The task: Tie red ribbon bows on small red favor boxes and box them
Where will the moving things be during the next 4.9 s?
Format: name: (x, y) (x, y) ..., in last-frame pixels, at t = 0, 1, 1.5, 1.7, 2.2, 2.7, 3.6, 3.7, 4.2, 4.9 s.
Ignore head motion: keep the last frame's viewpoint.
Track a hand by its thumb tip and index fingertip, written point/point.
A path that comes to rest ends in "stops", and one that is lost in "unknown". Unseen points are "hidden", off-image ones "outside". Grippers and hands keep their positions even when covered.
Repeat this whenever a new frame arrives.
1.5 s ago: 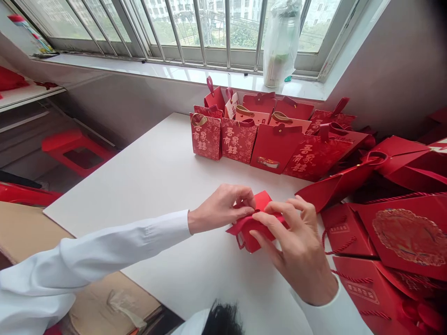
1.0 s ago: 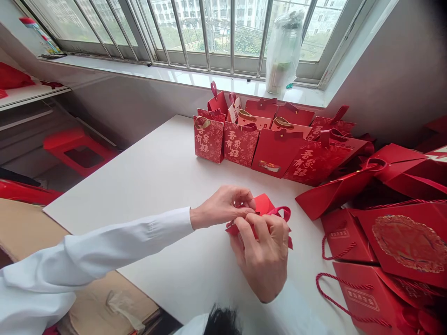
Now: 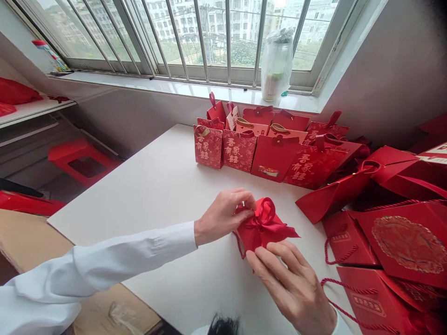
left hand: (251, 211)/(254, 216) (248, 213)/(256, 212) (252, 215)/(245, 207) (249, 211)/(243, 216) (243, 202)/(248, 210) (244, 207)/(251, 210) (264, 215)/(258, 207) (265, 212)/(258, 204) (263, 218)/(253, 213) (256, 221)/(252, 224)
right hand: (267, 261)/(249, 254) (280, 240)/(271, 245) (271, 229)/(264, 222) (268, 230)/(264, 223) (265, 232)/(259, 223) (264, 234)/(257, 222) (279, 238)/(277, 231) (278, 236)/(274, 232) (277, 241)/(277, 249) (274, 244)/(274, 257)

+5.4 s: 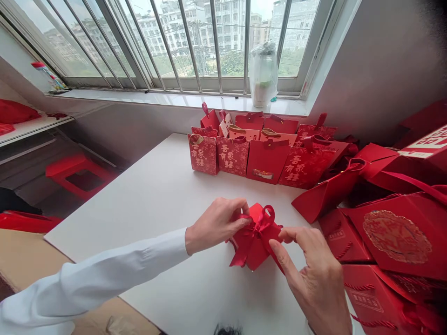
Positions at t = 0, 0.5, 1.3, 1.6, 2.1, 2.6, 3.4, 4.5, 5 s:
small red favor box with ribbon bow: (254, 237) (253, 238) (247, 239) (249, 239) (249, 241) (257, 242) (256, 243) (256, 246) (252, 248)
left hand: (249, 217)/(246, 224) (251, 219)/(246, 226) (249, 220)/(244, 227) (251, 217)/(247, 225) (248, 219)/(243, 226) (251, 229)/(249, 225) (243, 221)/(247, 224) (246, 224)/(244, 224) (242, 223)/(240, 224)
right hand: (276, 242)/(280, 244) (277, 220)/(281, 207) (259, 231)/(254, 236) (257, 229)/(254, 233) (257, 230)/(255, 236) (296, 226)/(291, 222) (284, 256)/(274, 254) (271, 253)/(264, 244) (261, 240)/(257, 246)

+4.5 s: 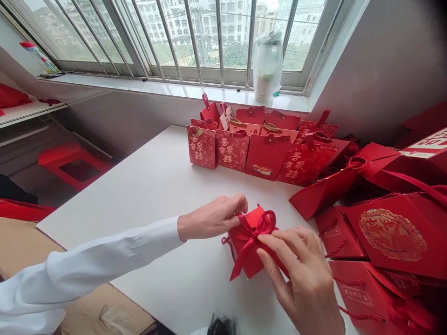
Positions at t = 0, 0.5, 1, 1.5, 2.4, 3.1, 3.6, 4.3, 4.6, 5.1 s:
small red favor box with ribbon bow: (253, 241) (249, 242) (250, 242) (251, 242) (258, 246) (255, 248) (273, 259) (268, 262) (265, 257) (262, 257)
left hand: (244, 219)/(241, 218) (239, 218)/(237, 218) (239, 219)/(237, 219) (243, 221)/(239, 221) (246, 231)/(244, 231) (231, 235)/(234, 232) (267, 273)/(269, 278) (264, 264)/(261, 258) (257, 244)/(258, 246) (253, 242)/(252, 244)
right hand: (267, 248)/(261, 239) (257, 234)/(253, 240) (259, 235)/(252, 240) (261, 237)/(253, 238) (274, 214)/(270, 226) (299, 237)/(297, 226) (303, 251)/(302, 233) (276, 268)/(261, 268) (279, 274)/(261, 270) (274, 294)/(262, 277)

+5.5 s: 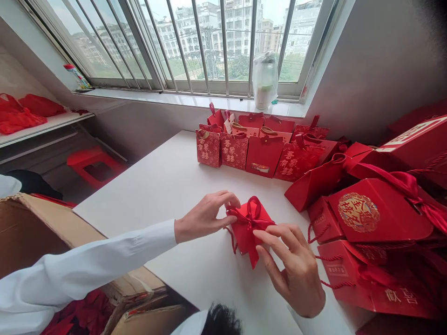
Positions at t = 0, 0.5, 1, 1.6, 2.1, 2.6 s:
left hand: (235, 217)/(239, 213) (235, 210)/(237, 216) (236, 209)/(238, 215) (228, 209)/(235, 215) (246, 196)/(244, 196) (248, 196)/(259, 199)
right hand: (265, 243)/(256, 232) (254, 222)/(245, 222) (255, 222)/(247, 225) (271, 223)/(268, 224) (295, 246)/(287, 234) (288, 251)/(276, 248)

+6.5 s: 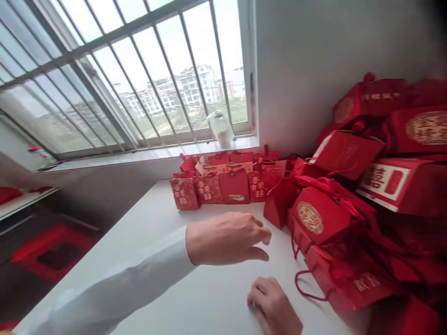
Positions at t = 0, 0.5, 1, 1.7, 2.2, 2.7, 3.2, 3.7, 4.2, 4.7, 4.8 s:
red favor box with gold emblem and ribbon bow: (323, 216) (323, 216) (309, 200) (217, 254) (215, 253) (211, 256) (209, 257) (208, 260) (207, 260) (209, 263) (209, 263)
left hand: (266, 261)/(265, 251) (344, 229)/(352, 203) (313, 215)/(290, 160) (203, 244)/(199, 227) (209, 238)/(211, 245) (211, 239)/(211, 242) (210, 237)/(213, 231) (209, 235)/(213, 228) (210, 240)/(214, 232) stops
right hand: (263, 301)/(253, 307) (250, 279)/(251, 290) (258, 289)/(254, 293) (250, 270)/(246, 264) (229, 262)/(223, 264) (227, 269)/(217, 275) (224, 274)/(214, 280) (216, 279)/(208, 286) (205, 260)/(200, 256) (204, 270)/(201, 278) (204, 271)/(202, 279)

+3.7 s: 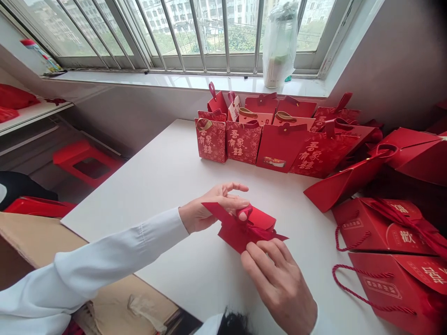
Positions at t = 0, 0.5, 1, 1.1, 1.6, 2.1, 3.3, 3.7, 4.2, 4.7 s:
red favor box with gold emblem and ribbon bow: (247, 232) (246, 232) (246, 234) (246, 235) (246, 239) (248, 239) (251, 245) (249, 242) (247, 243) (249, 250)
left hand: (251, 202)/(249, 192) (250, 208)/(248, 197) (251, 209)/(247, 193) (252, 211)/(249, 196) (253, 208)/(249, 202) (253, 219)/(251, 199) (263, 237)/(258, 233) (259, 221)/(243, 232) (260, 221)/(237, 235) (259, 221)/(265, 204)
right hand: (257, 257)/(241, 258) (244, 232)/(237, 225) (239, 241)/(233, 246) (239, 241)/(234, 247) (263, 243)/(256, 236) (273, 226)/(274, 225) (260, 221)/(258, 226) (269, 231)/(261, 231) (262, 257)/(250, 266) (275, 256)/(284, 261)

